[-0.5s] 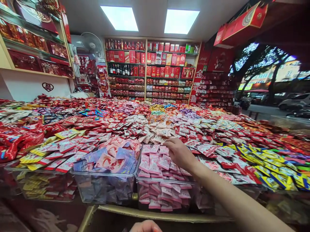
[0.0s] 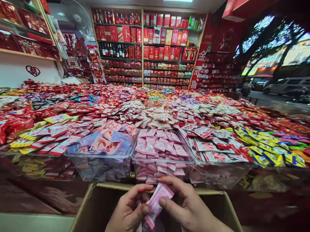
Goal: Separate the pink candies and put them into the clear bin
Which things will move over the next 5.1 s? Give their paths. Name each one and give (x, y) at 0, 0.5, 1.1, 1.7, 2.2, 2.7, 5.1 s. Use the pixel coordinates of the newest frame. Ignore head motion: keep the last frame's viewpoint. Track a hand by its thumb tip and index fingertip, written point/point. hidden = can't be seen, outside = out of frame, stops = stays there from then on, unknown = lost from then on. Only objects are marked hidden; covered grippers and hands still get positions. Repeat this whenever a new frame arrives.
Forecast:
pink candy packet: (159, 200) (154, 194) (151, 197) (176, 153) hidden hidden hidden
pink candy packet: hidden hidden outside (144, 212) (148, 197) (149, 190) hidden
left hand: (150, 206)/(155, 192) (147, 200)/(152, 186) (149, 197)/(147, 180) unknown
right hand: (163, 203)/(158, 183) (167, 199)/(163, 193) (162, 210)/(158, 197) (182, 161)/(175, 152) (177, 146)/(176, 148) (156, 200)/(150, 188) (164, 167)/(157, 164)

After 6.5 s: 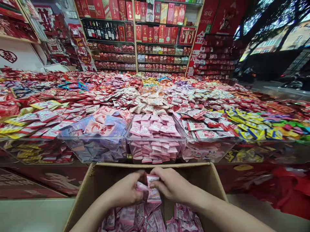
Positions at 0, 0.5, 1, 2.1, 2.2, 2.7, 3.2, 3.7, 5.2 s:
pink candy packet: (153, 184) (157, 175) (155, 195) hidden hidden hidden hidden hidden hidden
pink candy packet: hidden hidden hidden hidden hidden (146, 186) (155, 171) (150, 173) (143, 134)
pink candy packet: hidden (156, 203) hidden hidden hidden (154, 199) (153, 187) (151, 188) (157, 198)
pink candy packet: hidden (128, 216) hidden hidden hidden (134, 215) (135, 209) (132, 216) (145, 210)
left hand: (143, 196)/(149, 186) (155, 196)/(158, 198) (152, 205)/(143, 209) (152, 213)/(154, 206) (153, 215)/(155, 207) (153, 184)/(154, 183) (151, 175)/(155, 173) (148, 178)/(149, 169) (155, 184)/(156, 184)
right hand: (153, 183)/(150, 180) (158, 173)/(156, 161) (161, 194)/(159, 189) (141, 137)/(138, 141) (138, 137)/(139, 141) (151, 187)/(152, 179) (158, 176)/(160, 176) (168, 173)/(156, 168) (146, 137)/(148, 140)

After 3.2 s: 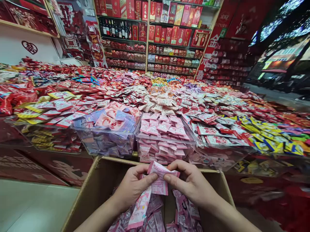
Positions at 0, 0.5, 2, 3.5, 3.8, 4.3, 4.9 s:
pink candy packet: (162, 171) (158, 173) (152, 132) hidden hidden hidden hidden
pink candy packet: (160, 187) (158, 188) (162, 199) (161, 196) stops
pink candy packet: (140, 208) (138, 214) (149, 209) (148, 211) (148, 206) (150, 201) (148, 204)
left hand: (158, 175)/(162, 173) (156, 177)/(157, 169) (161, 185)/(162, 185) (159, 182)/(161, 185) (158, 180)/(159, 183) stops
right hand: (166, 176)/(167, 177) (177, 175)/(165, 168) (156, 136)/(157, 138) (143, 142)/(158, 151) (137, 139)/(150, 155) (142, 134)/(150, 151) (140, 142)/(156, 153)

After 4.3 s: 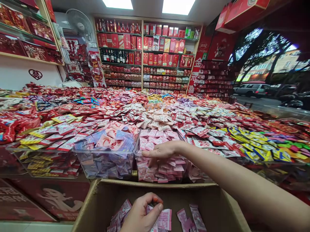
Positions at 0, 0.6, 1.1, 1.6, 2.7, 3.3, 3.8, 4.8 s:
pink candy packet: (165, 219) (163, 218) (162, 213) (162, 210) (164, 198) (161, 200) (168, 149) hidden
pink candy packet: (154, 227) (152, 230) (150, 224) (151, 222) outside outside outside outside
left hand: (162, 202)/(162, 206) (160, 201)/(161, 204) (159, 199)/(160, 202) (159, 196)/(159, 200) (165, 200)/(162, 194) (167, 206)/(163, 196) (164, 206)/(164, 200) (162, 205)/(162, 204)
right hand: (143, 153)/(150, 169) (141, 160)/(156, 170) (138, 161)/(155, 169) (147, 152)/(154, 165) (173, 193)/(173, 193) (170, 213)/(168, 183) (174, 143)/(172, 140) (156, 162)/(166, 164)

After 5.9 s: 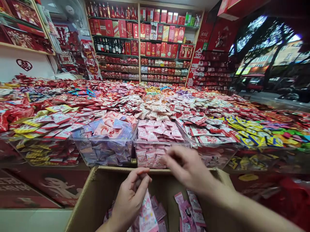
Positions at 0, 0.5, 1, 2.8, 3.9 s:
pink candy packet: (148, 214) (156, 186) (163, 181) hidden hidden
left hand: (151, 179)/(151, 172) (154, 178)/(155, 181) (159, 181)/(157, 174) (150, 170)/(149, 169) (148, 172)/(149, 171)
right hand: (158, 164)/(159, 162) (159, 198)/(156, 169) (168, 183)/(166, 175) (164, 157)/(165, 151) (171, 161)/(169, 156)

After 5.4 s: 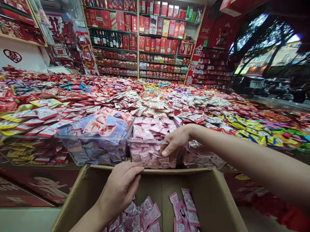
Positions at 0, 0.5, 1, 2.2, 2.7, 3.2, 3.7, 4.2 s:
pink candy packet: hidden hidden hidden hidden (143, 204) (145, 196) stops
left hand: (138, 175)/(145, 171) (141, 177)/(150, 172) (143, 181)/(150, 180) unknown

